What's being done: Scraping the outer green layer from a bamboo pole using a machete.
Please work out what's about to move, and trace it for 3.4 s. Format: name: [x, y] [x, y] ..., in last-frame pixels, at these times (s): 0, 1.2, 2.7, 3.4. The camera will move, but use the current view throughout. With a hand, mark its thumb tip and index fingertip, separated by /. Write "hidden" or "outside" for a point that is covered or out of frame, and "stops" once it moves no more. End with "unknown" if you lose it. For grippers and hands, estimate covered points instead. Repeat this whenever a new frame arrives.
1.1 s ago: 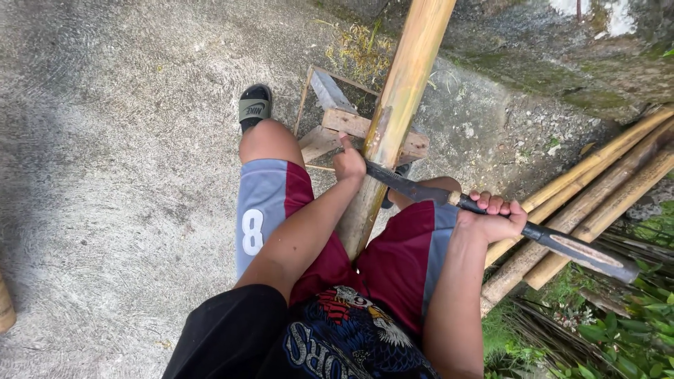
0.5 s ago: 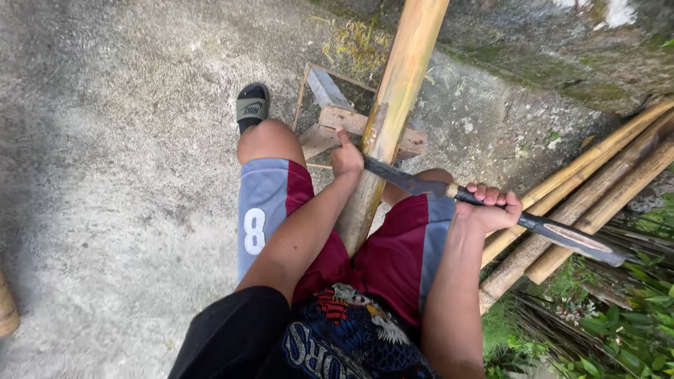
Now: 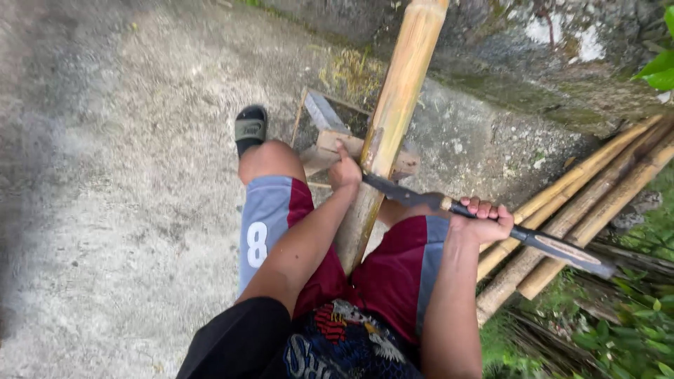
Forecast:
machete with long black handle: [476, 214] [485, 203] [487, 190] [489, 191]
left hand: [338, 142]/[349, 168] [367, 137]/[373, 127] [372, 125]/[373, 122] [373, 138]/[374, 128]
right hand: [505, 206]/[495, 216] [512, 197]/[501, 207] [522, 186]/[511, 198] [521, 188]/[510, 200]

